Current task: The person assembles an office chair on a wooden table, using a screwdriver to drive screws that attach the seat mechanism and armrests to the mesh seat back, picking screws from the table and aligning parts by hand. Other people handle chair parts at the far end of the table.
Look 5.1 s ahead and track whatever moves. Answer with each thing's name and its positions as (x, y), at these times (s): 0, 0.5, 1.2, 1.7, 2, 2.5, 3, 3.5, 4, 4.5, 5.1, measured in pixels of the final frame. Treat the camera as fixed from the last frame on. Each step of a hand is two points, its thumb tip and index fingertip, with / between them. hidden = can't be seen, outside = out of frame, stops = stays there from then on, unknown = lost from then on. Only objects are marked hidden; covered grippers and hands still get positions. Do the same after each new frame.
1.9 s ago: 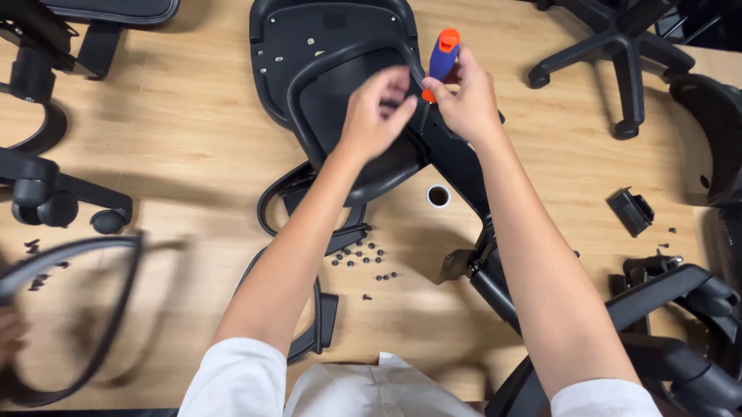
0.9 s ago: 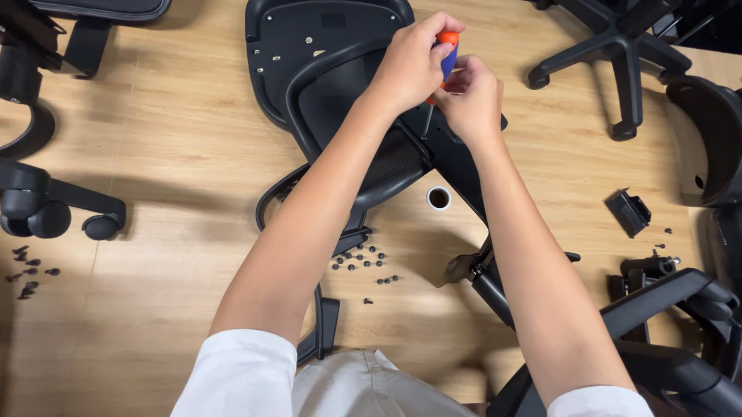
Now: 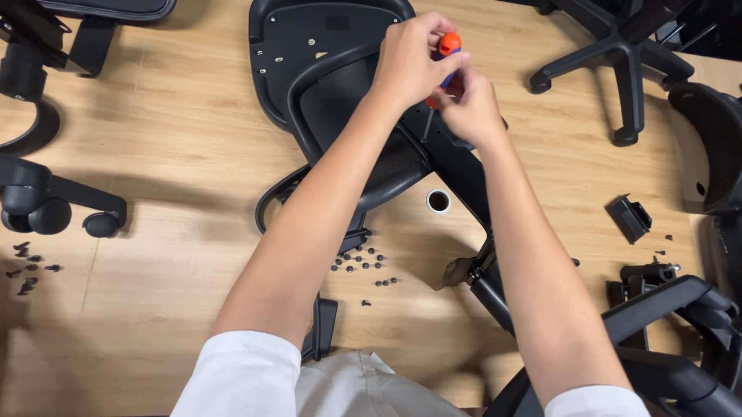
left hand: (465, 56)/(453, 31) (460, 65)/(456, 36) (452, 63)/(455, 36) (453, 65)/(464, 44) (460, 71)/(455, 46) (455, 72)/(460, 46) (458, 70)/(461, 51) (458, 74)/(444, 51) (463, 75)/(450, 45) (454, 77)/(452, 36) (447, 64)/(458, 31)
right hand: (429, 93)/(438, 71) (427, 94)/(435, 63) (435, 93)/(446, 59) (436, 93)/(445, 54) (428, 100)/(444, 66) (431, 97)/(445, 57) (426, 97)/(443, 56) (423, 96)/(444, 65) (424, 96)/(445, 67) (431, 98)/(444, 67) (434, 98)/(429, 68)

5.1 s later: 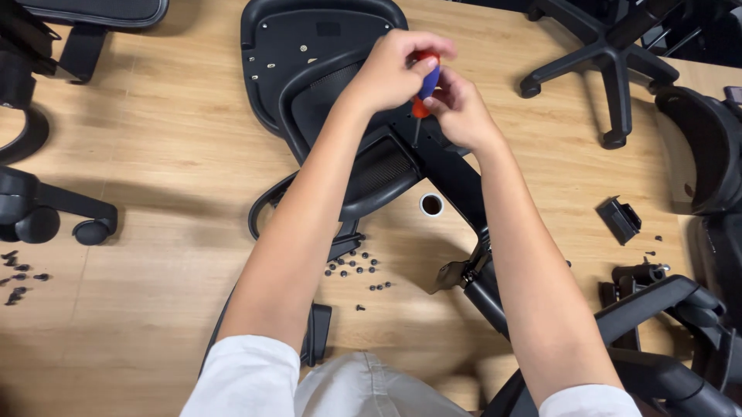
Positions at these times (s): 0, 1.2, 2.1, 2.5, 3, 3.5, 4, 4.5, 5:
orange and blue screwdriver: (425, 88) (429, 95) (426, 97) (427, 87) (431, 87) (439, 81) (430, 90) (404, 121) (436, 128)
left hand: (438, 66)/(448, 34) (462, 75)/(438, 53) (454, 81)/(431, 50) (442, 85)/(432, 57) (401, 138)/(408, 117) (412, 149)/(413, 139) (374, 179)/(381, 173) (354, 261)/(360, 261) (340, 269)/(347, 269)
right hand: (426, 100)/(421, 71) (414, 104)/(434, 71) (419, 105)/(440, 70) (425, 101)/(440, 64) (427, 100)/(442, 65) (434, 92)/(451, 56) (425, 98)/(448, 63) (397, 133)/(416, 98) (426, 137)/(448, 107)

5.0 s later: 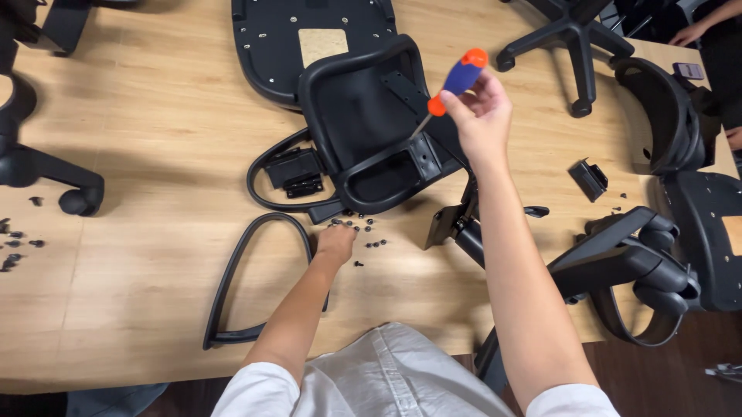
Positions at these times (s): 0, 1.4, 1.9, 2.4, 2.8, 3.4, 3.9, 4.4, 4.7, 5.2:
orange and blue screwdriver: (453, 87) (467, 13) outside outside outside (463, 31) (586, 136) (698, 159) (678, 152) (460, 173)
black mesh chair backrest: (371, 120) (363, 90) (348, 58) (324, 19) (324, 28) (333, 26) stops
left hand: (344, 242)/(350, 242) (356, 143)/(354, 134) (319, 105)/(314, 90) (299, 62)/(295, 58) (305, 76)/(302, 73) (408, 138)/(402, 134) (430, 170)/(432, 169) (470, 155)/(458, 142) (456, 154)/(451, 153) (401, 174)/(413, 184)
right hand: (444, 94)/(464, 66) (446, 86)/(462, 66) (450, 85)/(465, 68) (435, 85)/(447, 65) (435, 75)/(446, 60) (450, 95)/(470, 78) (549, 136)/(579, 126) (563, 146)/(579, 127) (559, 144)/(572, 127) (421, 172)/(433, 152)

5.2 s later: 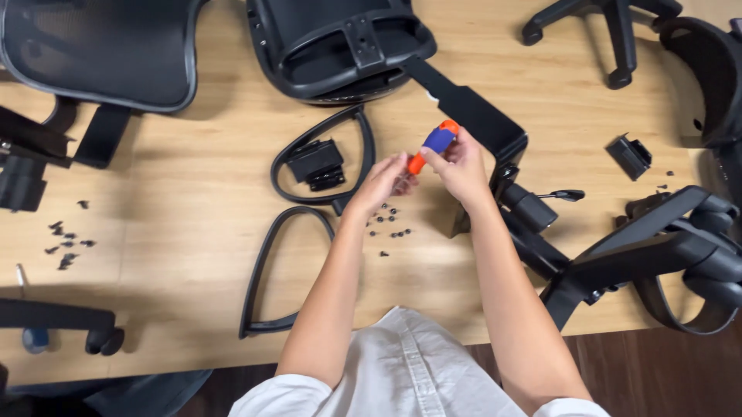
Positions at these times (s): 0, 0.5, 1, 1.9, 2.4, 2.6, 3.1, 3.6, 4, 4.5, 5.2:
orange and blue screwdriver: (432, 147) (389, 215) (391, 213) (397, 212) (375, 222) stops
black cylindrical tension knob: (531, 210) (531, 210) (531, 210) (531, 210) (509, 199) (501, 195) stops
left hand: (404, 155)/(418, 166) (389, 231)/(389, 220) (375, 230)/(381, 221) (382, 233)/(381, 229) (372, 226)/(373, 223) (369, 226)/(371, 223) (456, 203)/(453, 160) (495, 153)/(495, 156) (495, 153)/(493, 155) (498, 151)/(486, 164) (499, 154)/(486, 166)
right hand: (423, 152)/(435, 131) (400, 230)/(403, 214) (397, 234)/(399, 220) (400, 217)/(403, 212) (460, 179)/(472, 178) (483, 213)/(510, 172) (505, 209)/(513, 190) (506, 206)/(510, 188) (496, 214)/(505, 196) (492, 201)/(516, 178) (504, 203)/(518, 190)

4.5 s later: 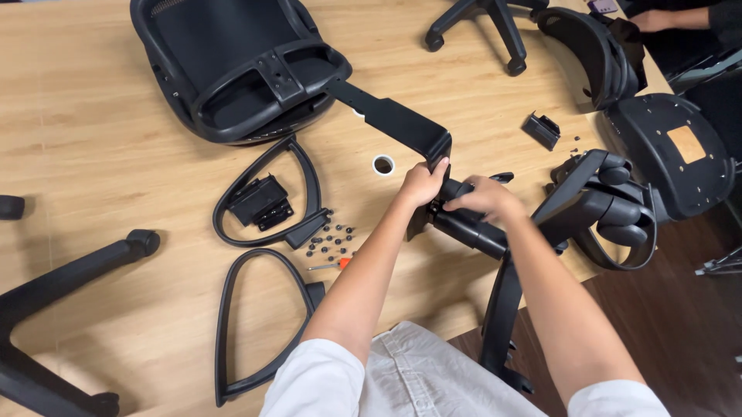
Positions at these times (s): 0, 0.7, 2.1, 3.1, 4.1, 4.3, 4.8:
right hand: (453, 206)/(468, 180) (464, 205)/(473, 190) (447, 214)/(464, 208) (455, 207)/(469, 188) (444, 200)/(455, 207) (450, 211)/(463, 207) (442, 209)/(453, 214)

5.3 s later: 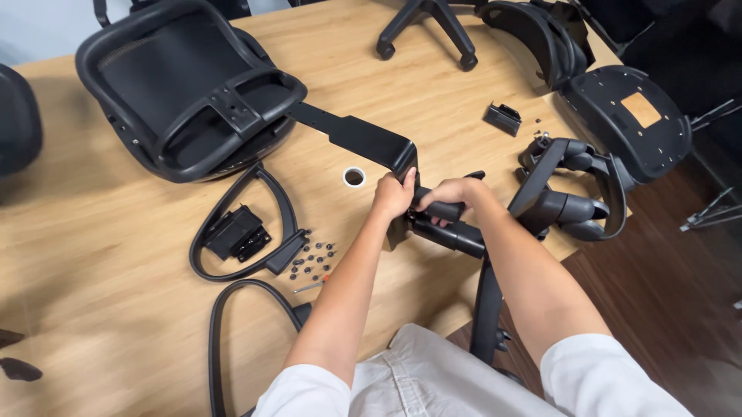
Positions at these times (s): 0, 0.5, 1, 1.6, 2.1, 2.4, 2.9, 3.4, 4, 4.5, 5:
right hand: (416, 209)/(431, 213) (418, 210)/(435, 204) (419, 210)/(437, 189) (420, 209)/(437, 191) (419, 212)/(438, 194) (414, 218)/(433, 212) (423, 177)/(442, 190) (450, 182)/(447, 202) (453, 193)/(448, 209) (444, 195)/(445, 203) (448, 203)/(450, 199)

